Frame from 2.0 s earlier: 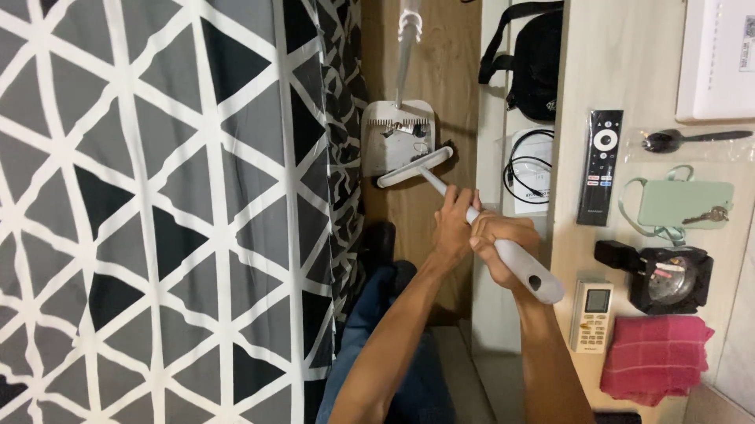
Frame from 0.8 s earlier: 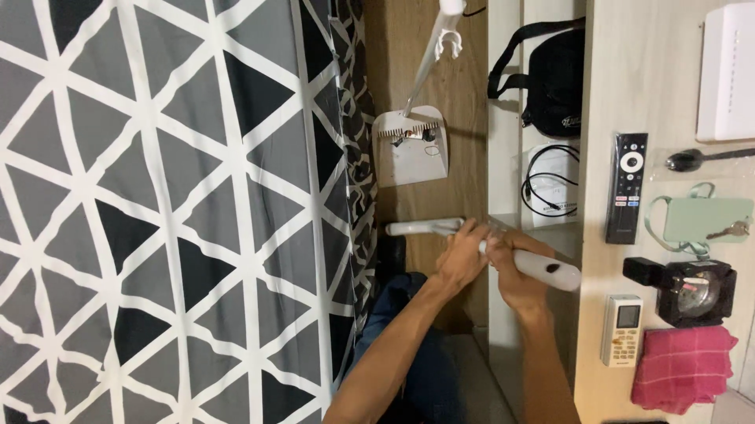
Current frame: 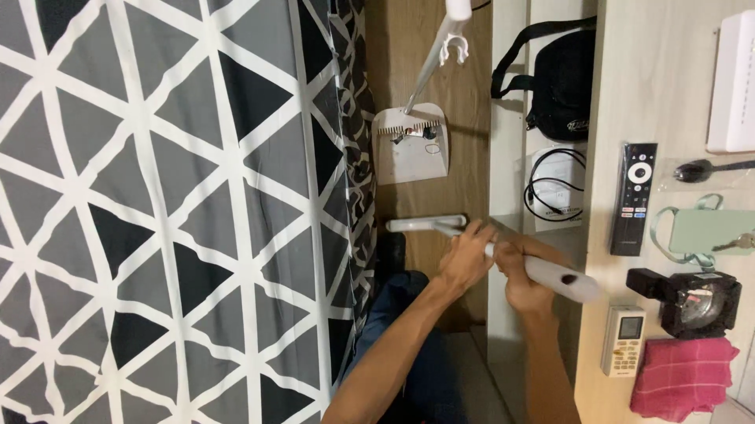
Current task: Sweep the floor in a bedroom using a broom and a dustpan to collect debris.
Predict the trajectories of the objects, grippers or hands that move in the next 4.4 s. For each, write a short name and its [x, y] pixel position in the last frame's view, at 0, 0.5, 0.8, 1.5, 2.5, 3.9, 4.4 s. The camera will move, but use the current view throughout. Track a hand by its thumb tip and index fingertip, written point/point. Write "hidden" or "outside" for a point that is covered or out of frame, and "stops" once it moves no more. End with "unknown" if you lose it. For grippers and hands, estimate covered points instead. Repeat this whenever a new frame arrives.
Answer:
white broom with dark bristles: [458, 234] [459, 202] [457, 227] [449, 203] [467, 226] [478, 212] [482, 204]
left hand: [496, 250]/[494, 236] [495, 232]/[495, 219] [495, 243]/[490, 226] [476, 220]/[470, 210] [498, 243]/[494, 228] [506, 241]/[514, 218] [510, 231]/[513, 215]
right hand: [508, 246]/[505, 262] [517, 243]/[523, 266] [502, 235]/[498, 248] [478, 231]/[480, 248] [508, 248]/[507, 265] [530, 231]/[525, 243] [539, 234]/[537, 254]

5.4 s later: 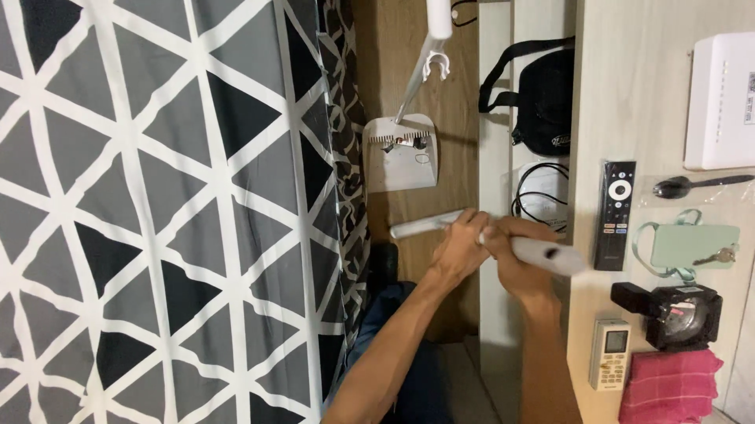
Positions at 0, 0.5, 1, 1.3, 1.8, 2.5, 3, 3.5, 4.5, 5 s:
white broom with dark bristles: [462, 231] [467, 208] [463, 211] [448, 238] [436, 217] [447, 261] [470, 313] [448, 365] [445, 395] [445, 402]
left hand: [496, 238]/[488, 227] [492, 222]/[492, 212] [504, 230]/[499, 216] [479, 246]/[480, 223] [465, 235]/[458, 227] [463, 271]/[465, 251] [499, 326]/[489, 313] [480, 370]/[457, 369] [468, 391]/[446, 394] [462, 401]/[443, 401]
right hand: [491, 228]/[493, 244] [486, 223]/[483, 225] [512, 225]/[507, 241] [482, 230]/[479, 245] [467, 259]/[472, 277] [476, 290]/[482, 307] [499, 380]/[508, 389] outside outside outside

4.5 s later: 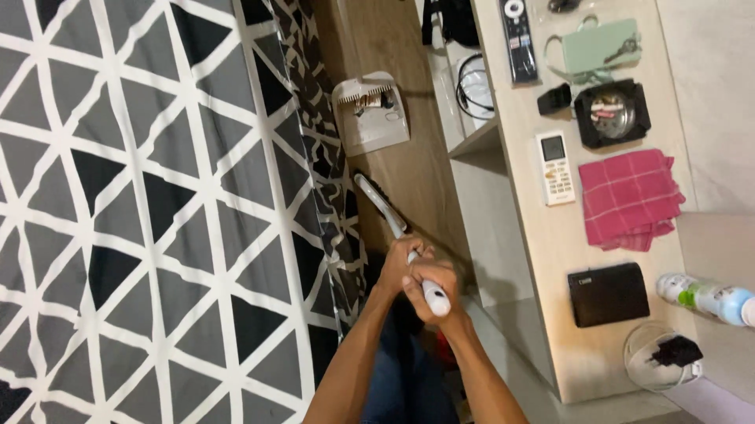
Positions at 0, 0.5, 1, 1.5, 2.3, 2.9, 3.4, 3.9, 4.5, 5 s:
white broom with dark bristles: [400, 234] [406, 252] [406, 258] [394, 252] [367, 233] [378, 225] [411, 276] [474, 359] [430, 302] [383, 222]
left hand: [433, 249]/[413, 259] [435, 273]/[416, 275] [434, 279]/[416, 283] [427, 278]/[409, 277] [398, 255]/[383, 258] [420, 243]/[403, 244] [453, 295]/[436, 298] [488, 350]/[487, 333] [444, 290]/[445, 289] [416, 245]/[394, 253]
right hand: [406, 278]/[422, 289] [418, 306]/[432, 317] [417, 315]/[431, 326] [403, 310]/[420, 320] [363, 284]/[382, 290] [392, 255]/[409, 268] [437, 333]/[439, 341] [445, 373]/[449, 372] [405, 307]/[418, 317] [359, 266]/[376, 278]

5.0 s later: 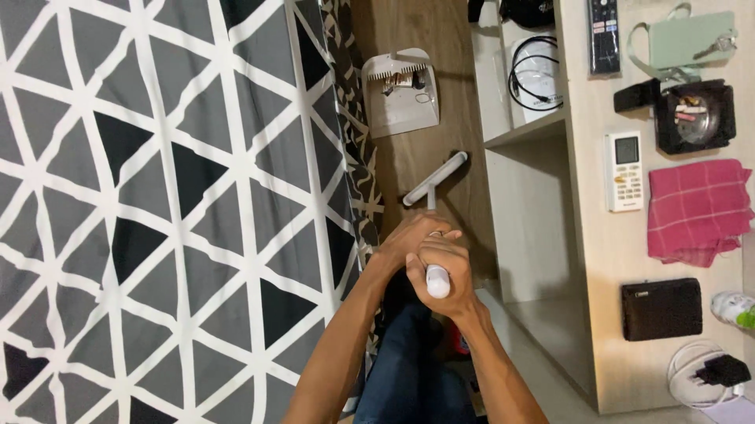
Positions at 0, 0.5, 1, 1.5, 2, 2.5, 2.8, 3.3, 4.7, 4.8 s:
white broom with dark bristles: [432, 210] [455, 216] [419, 163] [419, 175] [413, 154] [416, 179] [404, 155] [403, 159] [405, 151] [406, 152]
left hand: [460, 236]/[433, 243] [470, 243]/[468, 235] [442, 199]/[438, 197] [443, 209]/[442, 207] [439, 192]/[440, 192] [434, 216]/[442, 212] [425, 196]/[416, 195] [433, 196]/[425, 197] stops
right hand: [411, 256]/[428, 271] [444, 226]/[459, 241] [412, 196]/[422, 215] [423, 194]/[429, 213] [401, 197]/[409, 212] [403, 206]/[409, 222] [379, 198]/[386, 212] [391, 197]/[399, 217] [384, 202]/[392, 217] [391, 205]/[401, 222]

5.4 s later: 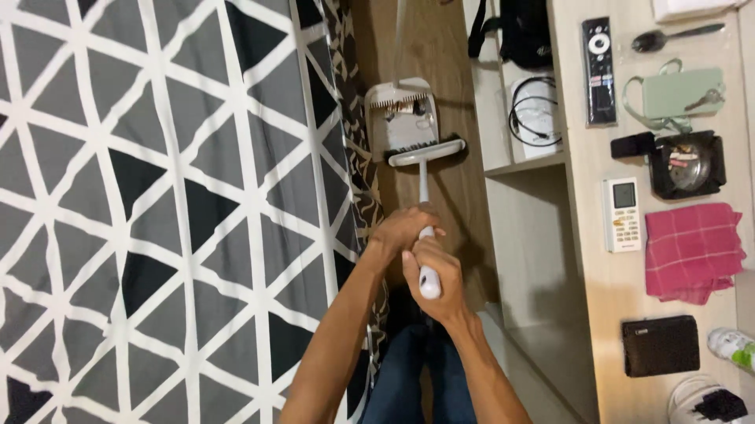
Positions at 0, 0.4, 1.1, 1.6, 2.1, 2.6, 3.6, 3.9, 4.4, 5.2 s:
white broom with dark bristles: [423, 199] [429, 214] [444, 241] [454, 240] [441, 258] [463, 254] [473, 254] [471, 252] [471, 247] [470, 271]
left hand: [443, 234]/[430, 231] [459, 246]/[455, 240] [456, 244]/[456, 244] [469, 246]/[456, 244] [441, 252]/[450, 255] [474, 253]/[472, 243] [481, 248]/[479, 243] [478, 248]/[477, 240] [473, 241]/[471, 237] [476, 265]/[472, 267]
right hand: [406, 250]/[417, 264] [431, 247]/[442, 265] [430, 237]/[432, 242] [445, 237]/[454, 255] [422, 254]/[435, 269] [450, 252]/[457, 269] [460, 249]/[471, 268] [458, 247]/[471, 264] [460, 241]/[472, 259] [460, 274]/[472, 291]

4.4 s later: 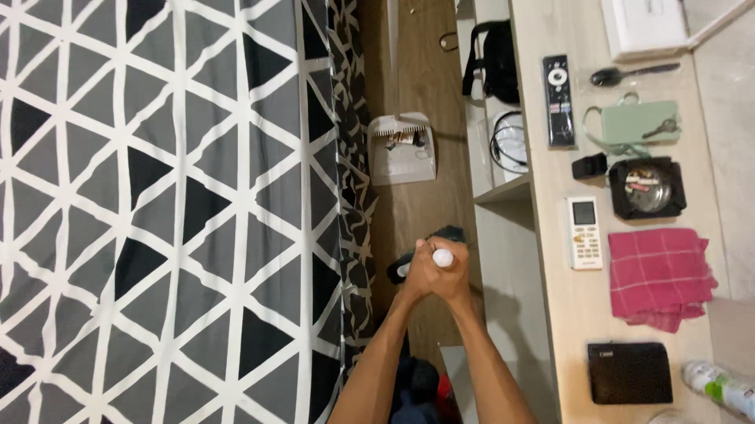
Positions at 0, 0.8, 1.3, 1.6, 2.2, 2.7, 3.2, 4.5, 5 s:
white broom with dark bristles: [439, 257] [437, 281] [422, 285] [418, 262] [407, 235] [402, 215] [395, 195] [402, 217] [390, 194]
left hand: [447, 256]/[447, 253] [449, 280]/[446, 282] [434, 285]/[436, 280] [425, 264]/[426, 259] [426, 252]/[417, 251] [418, 237]/[409, 232] [424, 220]/[409, 229] [420, 232]/[415, 228] [415, 221]/[410, 222]
right hand: [420, 243]/[431, 262] [420, 276]/[432, 295] [402, 287]/[408, 296] [395, 246]/[400, 259] [391, 229]/[394, 240] [382, 213]/[389, 224] [384, 213]/[392, 230] [381, 200]/[385, 214] [374, 205]/[376, 215]

